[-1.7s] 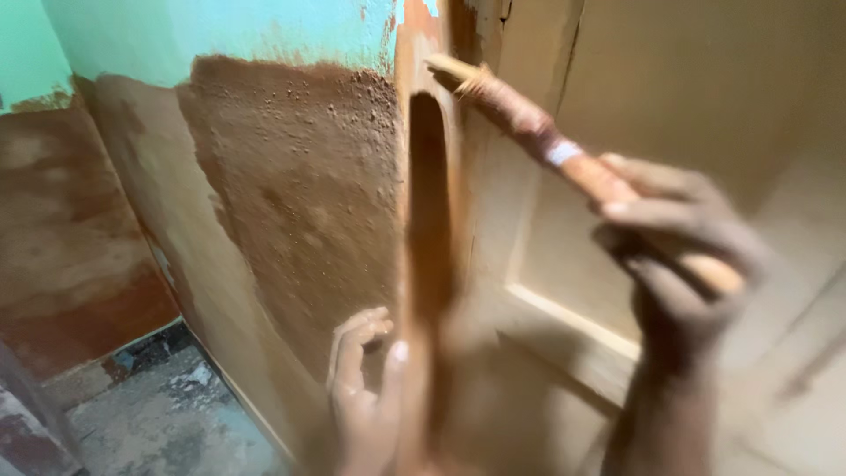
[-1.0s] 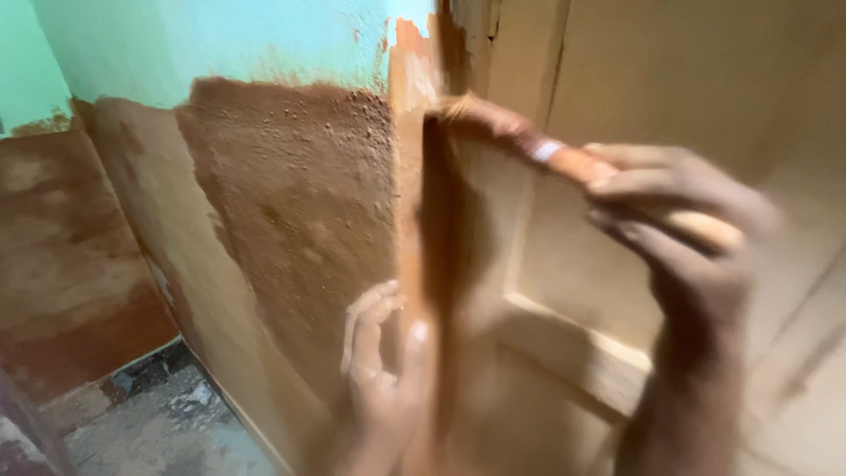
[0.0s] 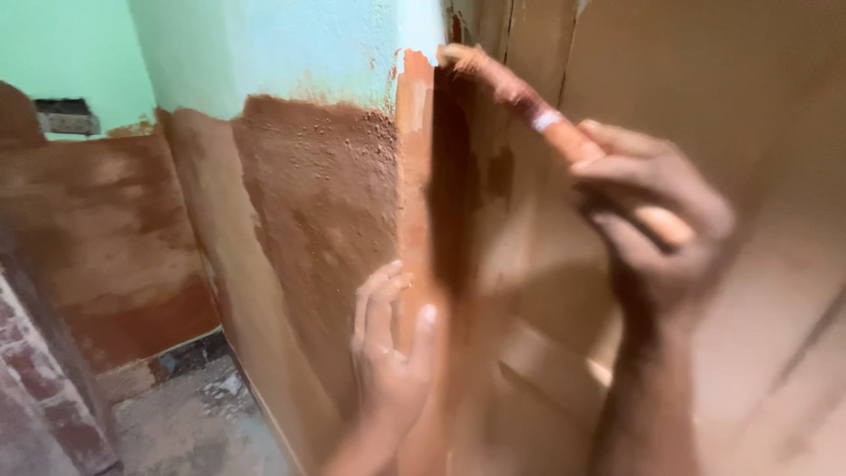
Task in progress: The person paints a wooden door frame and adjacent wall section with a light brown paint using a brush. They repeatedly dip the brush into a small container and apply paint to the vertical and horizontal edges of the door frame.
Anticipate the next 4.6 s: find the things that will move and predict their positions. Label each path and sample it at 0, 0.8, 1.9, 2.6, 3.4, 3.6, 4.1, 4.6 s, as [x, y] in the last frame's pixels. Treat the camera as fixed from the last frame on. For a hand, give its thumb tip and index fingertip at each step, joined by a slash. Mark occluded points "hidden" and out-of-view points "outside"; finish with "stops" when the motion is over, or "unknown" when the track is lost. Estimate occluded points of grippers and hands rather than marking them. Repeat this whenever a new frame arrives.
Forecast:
wooden-handled paintbrush: [550, 124] [503, 101] [491, 323] [506, 288] [528, 266] [487, 333] [529, 239] [497, 361]
left hand: [426, 309]/[404, 277] [411, 308]/[389, 273] [413, 356]/[395, 325] [409, 351]/[390, 323] [417, 357]/[399, 331] [417, 358]/[401, 333] [431, 371]/[410, 341] [422, 374]/[405, 348]
right hand: [591, 194]/[595, 167] [543, 165]/[548, 149] [507, 382]/[512, 366] [528, 352]/[538, 334] [547, 334]/[558, 318] [505, 388]/[510, 371] [555, 280]/[560, 267] [516, 401]/[519, 380]

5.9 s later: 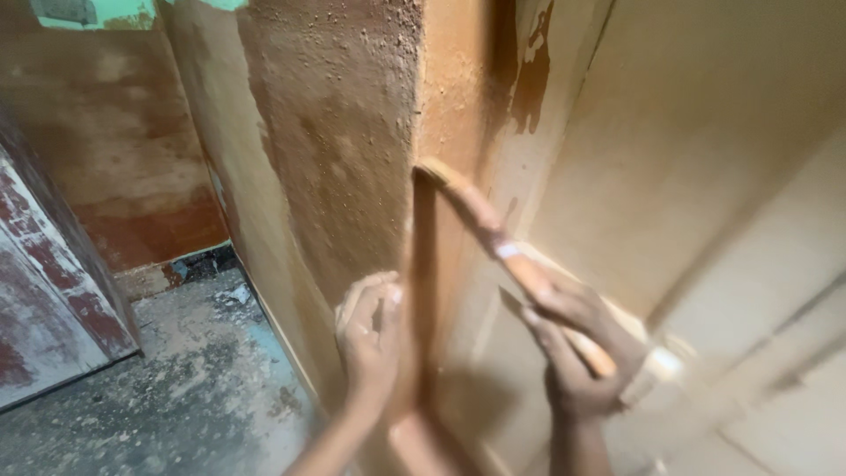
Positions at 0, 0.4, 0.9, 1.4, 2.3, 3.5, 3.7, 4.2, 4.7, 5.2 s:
wooden-handled paintbrush: [508, 253] [491, 319] [501, 235] [494, 293] [489, 421] outside outside outside outside outside
left hand: [392, 292]/[397, 286] [398, 292]/[391, 280] [395, 297]/[385, 273] [402, 310]/[392, 287] [388, 424]/[384, 410] outside outside outside outside outside
right hand: [536, 321]/[546, 297] [524, 367]/[525, 349] [534, 301]/[541, 277] [524, 339]/[530, 320] [513, 474]/[517, 462] outside outside outside outside outside

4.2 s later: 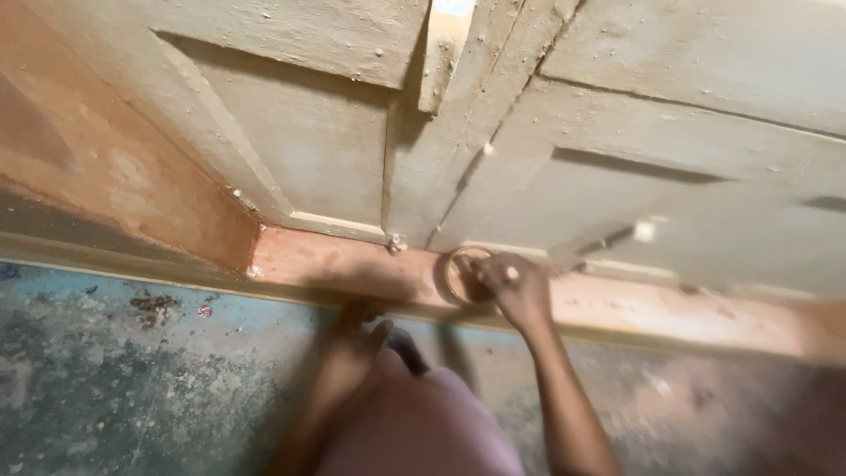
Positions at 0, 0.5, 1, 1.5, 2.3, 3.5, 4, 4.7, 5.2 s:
wooden-handled paintbrush: [484, 268] [478, 270] [506, 268] [485, 268] [502, 274] [545, 315] [533, 319] [539, 323] [525, 339]
left hand: [385, 323]/[375, 307] [379, 327]/[368, 312] [377, 337]/[365, 320] [382, 333]/[370, 317] [373, 337]/[363, 323] [385, 340]/[379, 326] [392, 338]/[382, 327] [395, 339]/[386, 331] [384, 338]/[382, 328]
right hand: [484, 272]/[484, 265] [480, 279]/[482, 266] [511, 260]/[514, 256] [485, 270]/[489, 261] [507, 262]/[518, 263] [577, 346]/[570, 330] [569, 341]/[565, 330] [549, 347]/[551, 338] [542, 372]/[543, 362]

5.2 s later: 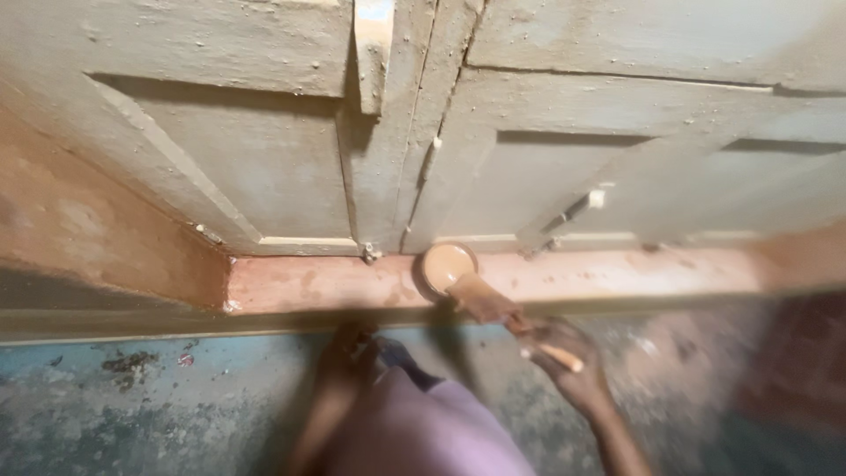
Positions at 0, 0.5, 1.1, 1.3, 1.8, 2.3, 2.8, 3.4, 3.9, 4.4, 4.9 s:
wooden-handled paintbrush: [510, 321] [522, 312] [531, 313] [536, 311] [509, 284] [357, 185] [69, 155] outside [176, 216] [91, 149] [183, 219]
left hand: [375, 344]/[372, 336] [374, 345]/[369, 334] [373, 346]/[367, 341] [362, 346]/[356, 339] [315, 322]/[308, 308] [95, 286]/[37, 271] [87, 296]/[1, 290] [105, 291]/[54, 285] [73, 294]/[25, 289] [67, 300]/outside [80, 304]/[11, 297]
right hand: [532, 350]/[531, 340] [558, 321]/[552, 314] [567, 319]/[563, 314] [573, 321]/[569, 316] [453, 218]/[452, 207] [363, 163]/[364, 132] [173, 217]/[140, 199] [140, 136]/[86, 89] [253, 245]/[221, 234] [206, 193]/[202, 175] [269, 230]/[255, 223]

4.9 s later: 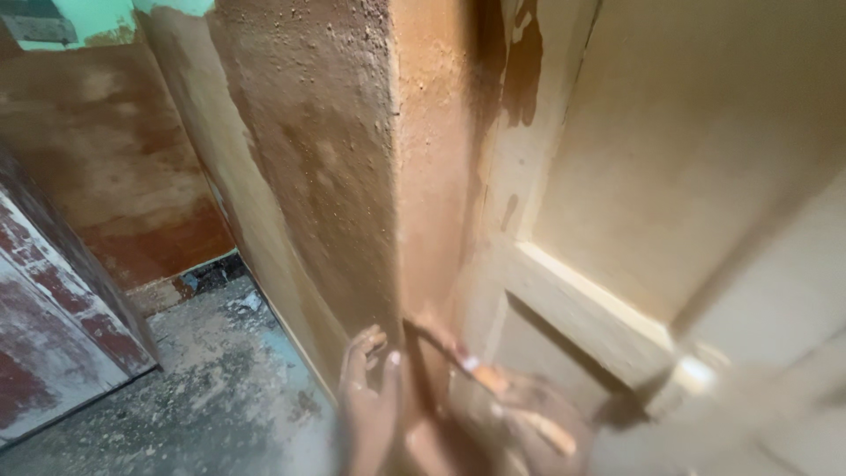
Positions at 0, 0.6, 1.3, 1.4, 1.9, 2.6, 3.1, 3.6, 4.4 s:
wooden-handled paintbrush: [472, 365] [455, 396] [472, 381] [466, 397] [502, 331] [483, 361] [469, 387] [489, 352] [471, 403]
left hand: [392, 358]/[377, 330] [387, 377]/[370, 351] [384, 379]/[385, 372] [388, 388]/[387, 379] [404, 387]/[397, 374] [411, 394]/[401, 376] [411, 397]/[398, 376] [414, 399]/[402, 378] [402, 407]/[397, 394]
right hand: [506, 413]/[505, 403] [480, 423]/[482, 414] [492, 422]/[497, 416] [484, 429]/[488, 418] [526, 384]/[534, 368] [502, 398]/[502, 389] [480, 426]/[482, 413] [503, 393]/[508, 380] [488, 437]/[490, 428]

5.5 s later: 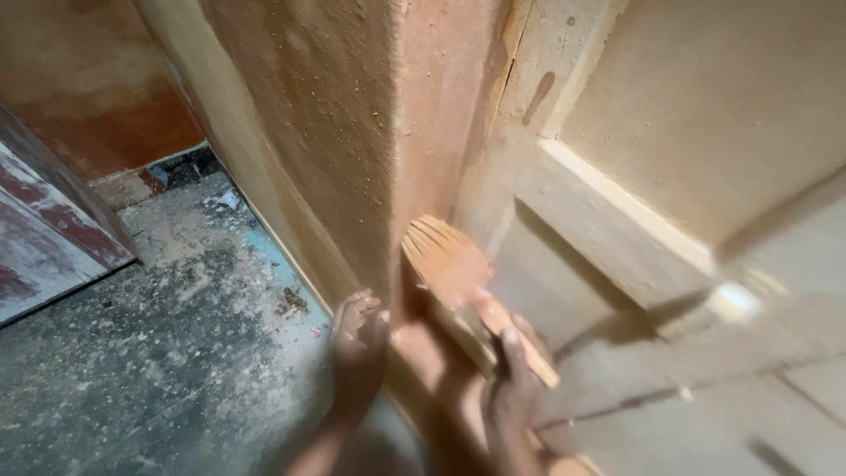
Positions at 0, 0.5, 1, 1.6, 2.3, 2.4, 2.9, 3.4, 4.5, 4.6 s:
wooden-handled paintbrush: [478, 295] [455, 325] [467, 303] [480, 290] [451, 322] [456, 311] [446, 347] [458, 321] [463, 325] [458, 337]
left hand: [376, 312]/[371, 301] [373, 318]/[365, 304] [377, 319]/[374, 303] [376, 325]/[388, 327] [379, 322]/[386, 321] [378, 320]/[383, 319] [378, 325]/[376, 315] [384, 322]/[384, 318] [386, 329]/[384, 318] [387, 331]/[385, 320]
right hand: [513, 339]/[516, 322] [480, 341]/[479, 329] [499, 332]/[499, 320] [506, 325]/[509, 312] [439, 339]/[445, 325] [463, 330]/[463, 321] [459, 357]/[451, 350] [481, 346]/[475, 328] [486, 353]/[484, 334] [472, 355]/[459, 337]

